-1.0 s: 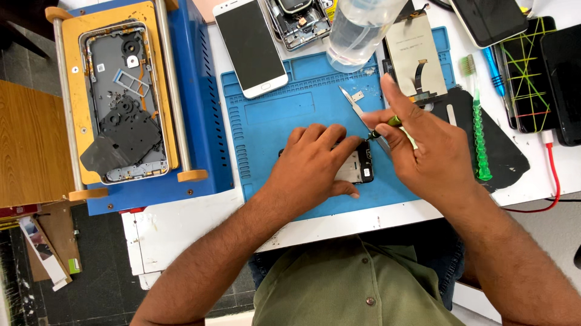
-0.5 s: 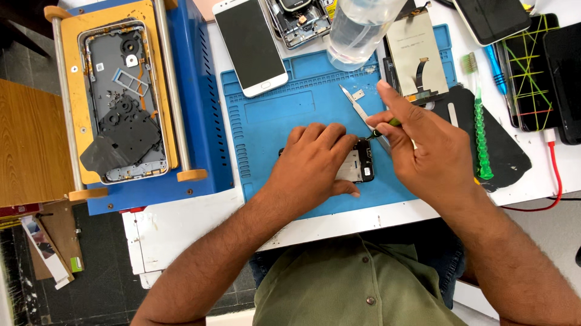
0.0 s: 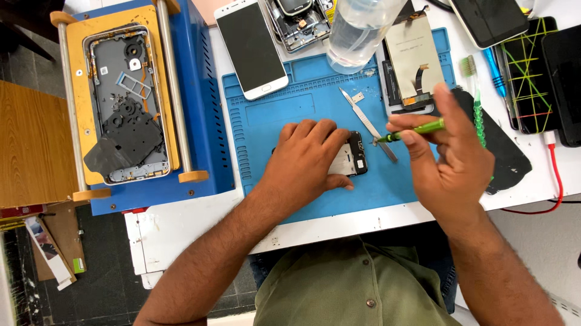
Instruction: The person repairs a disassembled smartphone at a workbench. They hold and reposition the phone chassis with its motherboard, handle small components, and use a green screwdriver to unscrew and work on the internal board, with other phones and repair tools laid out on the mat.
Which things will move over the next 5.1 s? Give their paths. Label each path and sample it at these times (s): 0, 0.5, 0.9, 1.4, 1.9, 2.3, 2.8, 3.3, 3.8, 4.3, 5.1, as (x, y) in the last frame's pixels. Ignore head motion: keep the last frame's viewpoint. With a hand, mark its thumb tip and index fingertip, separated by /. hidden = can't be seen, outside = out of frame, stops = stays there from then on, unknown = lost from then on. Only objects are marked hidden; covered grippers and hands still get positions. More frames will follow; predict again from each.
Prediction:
green screwdriver: (413, 131) (428, 169) (419, 173) (452, 181) (444, 173) (443, 174) (431, 167) (429, 172) (429, 167) (414, 169) (391, 173)
tiny metal bracket: (374, 142) (388, 176) (388, 177) (385, 172) (378, 165) (377, 166) (371, 160) (370, 164) (373, 160) hidden hidden
left hand: (348, 193)/(345, 135) (340, 154)/(342, 156) (356, 149)/(353, 151) (355, 148)/(360, 160) (358, 154)/(361, 161) (354, 146)/(357, 165) (355, 150)/(360, 169) (358, 152)/(361, 169) (360, 154)/(363, 165) (360, 185)/(358, 136) (357, 181)/(352, 126)
right hand: (406, 132)/(438, 90) (421, 172)/(452, 133) (400, 182)/(446, 140) (412, 182)/(538, 172) (404, 178)/(523, 162) (402, 179)/(526, 164) (394, 172)/(498, 143) (396, 177)/(485, 153) (395, 167)/(477, 143) (393, 172)/(446, 139) (378, 178)/(398, 151)

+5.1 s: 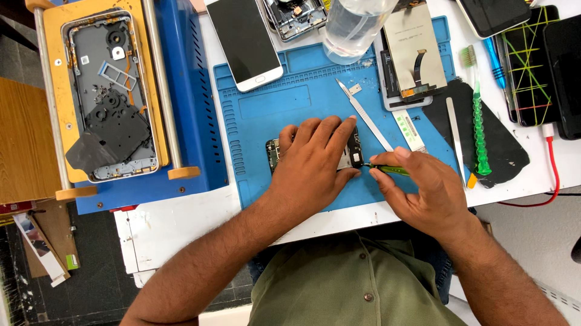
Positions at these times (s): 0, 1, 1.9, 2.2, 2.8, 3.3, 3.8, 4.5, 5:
green screwdriver: (390, 169) (383, 162) (386, 159) (387, 154) (377, 156) (378, 158) (406, 158) (450, 83) (424, 113)
black phone chassis with motherboard: (314, 151) (314, 151) (316, 147) (315, 147) (314, 146) (311, 146) (314, 146) (321, 139) (322, 138)
left hand: (354, 177)/(350, 121) (349, 173)/(345, 122) (350, 171)/(346, 121) (348, 172)/(345, 120) (345, 174)/(343, 119) (343, 173)/(342, 120) (345, 172)/(343, 120) (343, 145)/(345, 110) (356, 146)/(354, 127)
right hand: (376, 174)/(398, 147) (365, 166)/(375, 136) (377, 160)/(382, 131) (372, 160)/(385, 123) (366, 160)/(369, 130) (367, 160)/(373, 138) (387, 164)/(441, 124) (429, 92)/(479, 49) (409, 121)/(473, 73)

